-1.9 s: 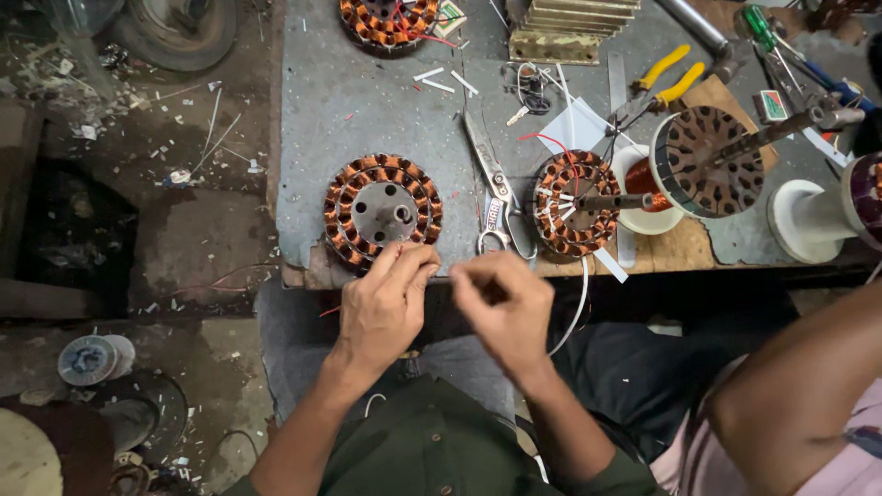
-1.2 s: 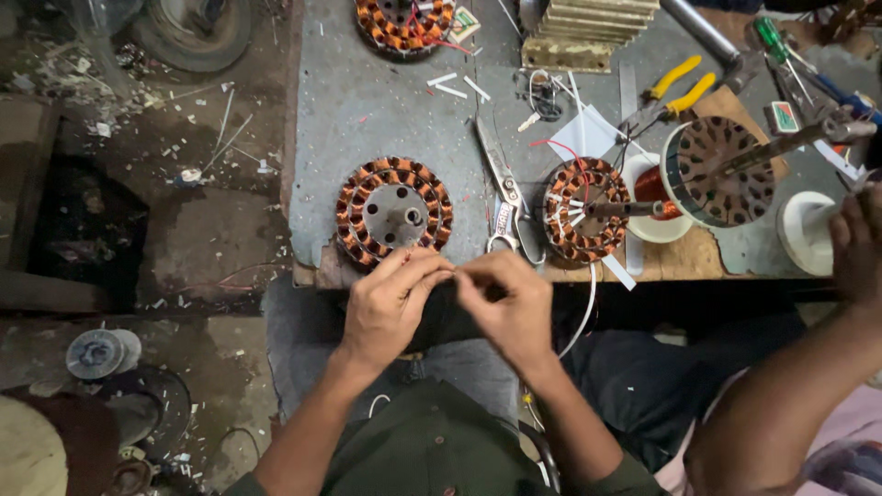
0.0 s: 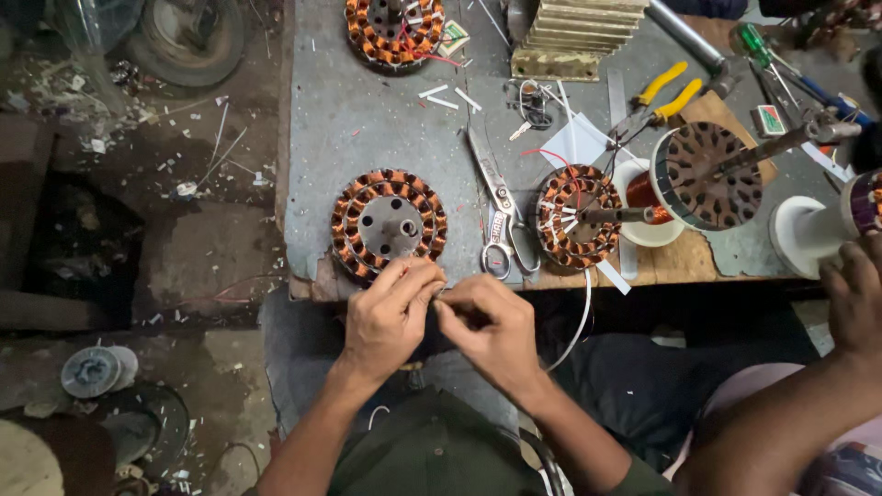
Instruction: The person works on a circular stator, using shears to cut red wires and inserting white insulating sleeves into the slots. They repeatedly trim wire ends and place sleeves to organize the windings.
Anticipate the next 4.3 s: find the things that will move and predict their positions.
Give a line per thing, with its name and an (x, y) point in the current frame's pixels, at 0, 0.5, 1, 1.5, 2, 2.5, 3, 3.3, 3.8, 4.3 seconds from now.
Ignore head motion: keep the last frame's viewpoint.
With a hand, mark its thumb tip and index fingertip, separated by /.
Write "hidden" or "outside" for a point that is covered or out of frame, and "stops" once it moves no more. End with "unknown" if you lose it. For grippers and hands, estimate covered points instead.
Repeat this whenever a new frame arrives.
right hand: (450, 295)/(456, 287) (447, 295)/(454, 288) (454, 291)/(458, 284) (459, 288)/(463, 280) (454, 291)/(461, 284) (449, 301)/(453, 291) (460, 282)/(466, 279) (477, 269)/(487, 250) (455, 290)/(455, 278) (450, 281)/(455, 275)

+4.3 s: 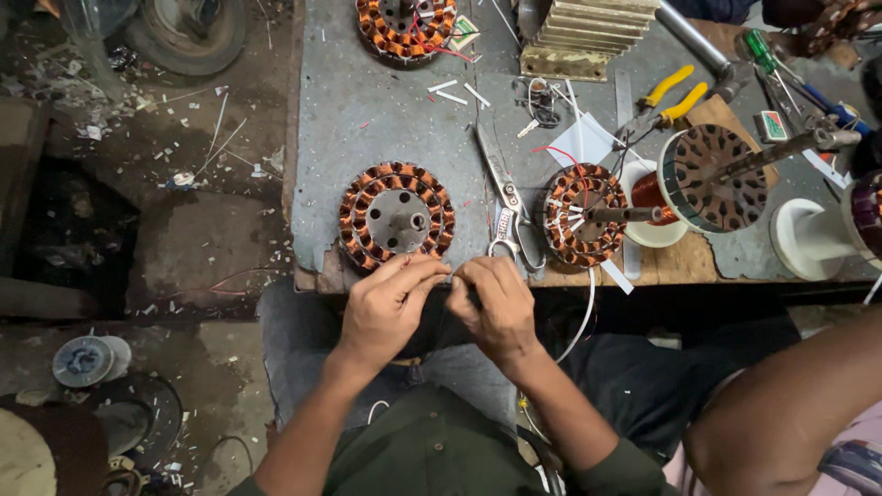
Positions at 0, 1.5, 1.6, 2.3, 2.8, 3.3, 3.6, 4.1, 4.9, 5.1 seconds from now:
short white insulating sleeve: (477, 95) (477, 95) (477, 95) (477, 95) (477, 95) (512, 164) (536, 210) (582, 298) (573, 312) (563, 312)
thin red wire: hidden hidden hidden (355, 351) (356, 351) (357, 352) (368, 337) hidden hidden hidden
thin black wire: hidden hidden hidden hidden hidden hidden (484, 343) (518, 339) (509, 313) (508, 309)
left hand: (434, 276)/(438, 264) (432, 327)/(435, 311) (432, 330)/(434, 313) (443, 345)/(453, 329) (438, 344)/(457, 324) (429, 349)/(462, 329) (455, 345)/(469, 328) (476, 327)/(471, 315) stops

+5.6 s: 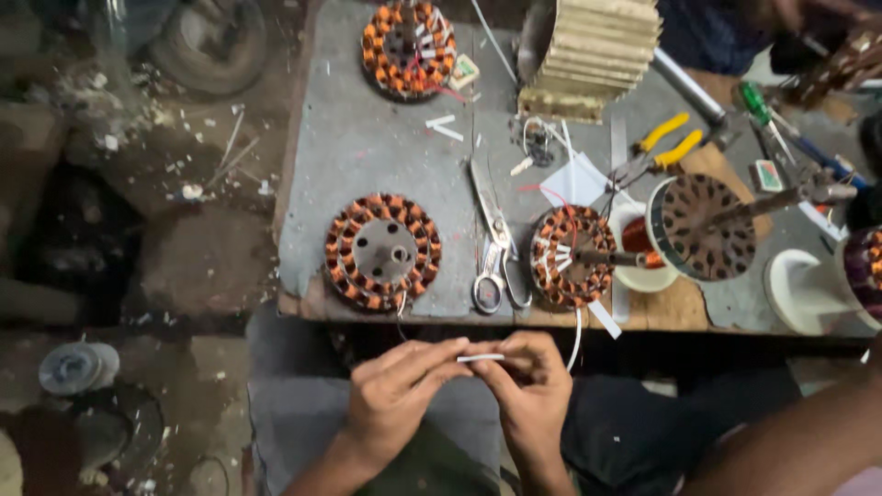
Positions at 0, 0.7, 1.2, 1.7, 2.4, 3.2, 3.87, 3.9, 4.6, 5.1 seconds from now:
short white insulating sleeve: (480, 358) (449, 311) (456, 330) (468, 319) (458, 308) (454, 309) (445, 303) stops
left hand: (458, 364)/(456, 340) (425, 312)/(413, 288) (420, 303)/(418, 284) (428, 306)/(423, 287) (412, 312)/(429, 297) (407, 307)/(419, 293) (409, 306)/(417, 294) stops
right hand: (487, 360)/(501, 344) (455, 327)/(466, 306) (464, 343)/(466, 329) (473, 328)/(479, 312) (470, 318)/(477, 303) (463, 320)/(470, 301) (461, 308)/(464, 298) (460, 308)/(464, 298) (453, 315)/(461, 298) (467, 407)/(481, 359)

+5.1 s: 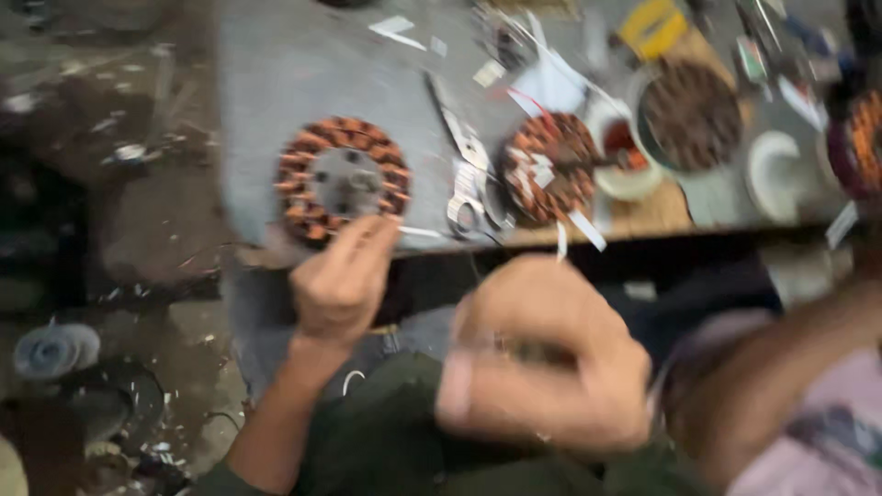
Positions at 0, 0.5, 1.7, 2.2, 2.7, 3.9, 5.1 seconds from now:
short white insulating sleeve: (419, 231) (417, 231) (414, 232) (394, 253) (394, 253) (394, 253) (398, 214)
thin red wire: hidden hidden hidden hidden (314, 329) (206, 236) (194, 264)
thin black wire: hidden hidden (458, 243) (436, 263) (413, 283) hidden (420, 196)
left hand: (388, 236)/(390, 223) (396, 234)/(392, 219) (390, 234)/(385, 216) (366, 272)/(354, 252) (286, 265)/(296, 251) (340, 223)/(371, 197) (312, 212)/(308, 199)
right hand: (452, 334)/(461, 281) (552, 393)/(638, 321) (489, 277)/(495, 244) (471, 219)/(470, 210) (424, 248)/(431, 243) (408, 230)/(398, 215) (394, 223)/(397, 202)

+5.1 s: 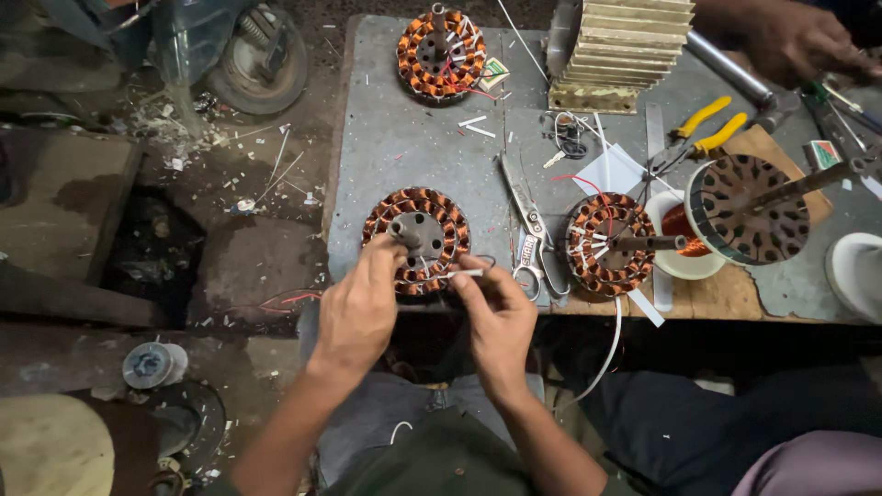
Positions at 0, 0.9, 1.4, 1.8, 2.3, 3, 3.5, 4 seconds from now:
short white insulating sleeve: (464, 273) (461, 248) (464, 250) (468, 252) (454, 257) (447, 246) stops
thin red wire: (300, 296) (306, 316) (373, 324) (367, 325) (367, 323) (362, 323) stops
thin black wire: (485, 259) (442, 252) (417, 248) (410, 248) (410, 250) (401, 255) (398, 253) (408, 261)
left hand: (394, 264)/(393, 253) (384, 263)/(379, 253) (337, 245)/(347, 240) (325, 243)/(340, 241) (324, 249)/(336, 244) (309, 248)/(321, 241) (304, 247)/(316, 241) (295, 251)/(307, 237)
right hand: (460, 281)/(464, 262) (457, 258)/(467, 237) (463, 265)/(468, 245) (463, 267)/(472, 245) (457, 261)/(466, 244) (459, 260)/(461, 242) (462, 240)/(473, 215) (463, 234)/(471, 212)

